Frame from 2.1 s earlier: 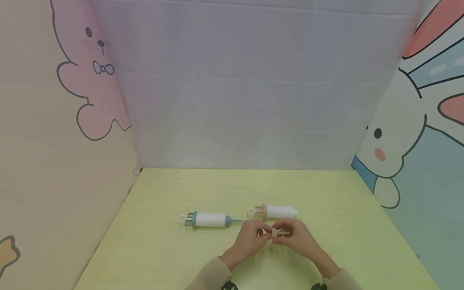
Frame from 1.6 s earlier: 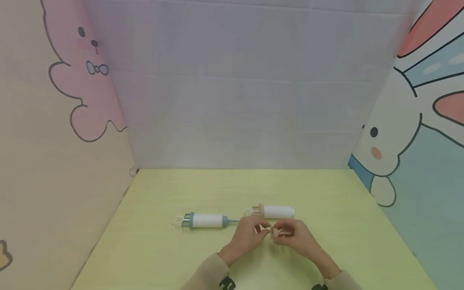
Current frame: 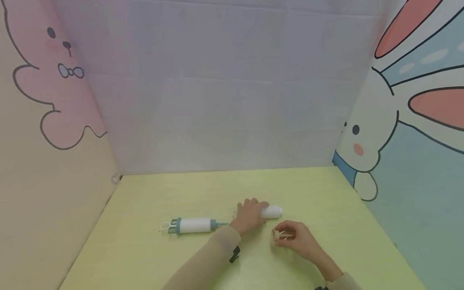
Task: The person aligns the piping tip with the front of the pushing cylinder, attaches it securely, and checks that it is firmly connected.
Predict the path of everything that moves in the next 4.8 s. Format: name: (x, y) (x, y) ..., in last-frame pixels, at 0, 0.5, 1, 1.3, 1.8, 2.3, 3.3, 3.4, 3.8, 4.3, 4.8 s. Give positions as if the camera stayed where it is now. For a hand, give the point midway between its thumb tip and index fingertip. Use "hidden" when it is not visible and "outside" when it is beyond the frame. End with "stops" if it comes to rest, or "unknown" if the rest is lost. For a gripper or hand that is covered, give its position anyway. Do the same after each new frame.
white piping cylinder with beige plunger: (264, 212) (263, 213) (261, 210) (256, 209) (252, 213) (247, 219) (244, 226) stops
beige piping tip with collar: (280, 235) (283, 236) (286, 233) (285, 229) (282, 223) (279, 221) (270, 225) stops
left hand: (266, 213) (264, 212) (263, 208) (258, 209) (253, 212) (248, 218) (245, 226) stops
right hand: (274, 237) (276, 237) (279, 234) (278, 231) (275, 225) (272, 221) (263, 225) stops

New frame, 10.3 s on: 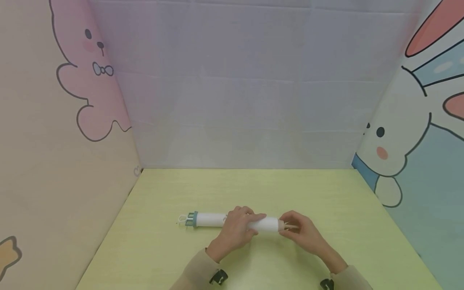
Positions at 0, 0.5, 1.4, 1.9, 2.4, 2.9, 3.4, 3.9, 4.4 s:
white piping cylinder with beige plunger: (260, 223) (261, 224) (269, 221) (277, 220) stops
beige piping tip with collar: (286, 226) (287, 227) (295, 222) (302, 221) stops
left hand: (261, 224) (263, 225) (271, 222) (278, 220) stops
right hand: (279, 226) (280, 227) (287, 221) (295, 220) stops

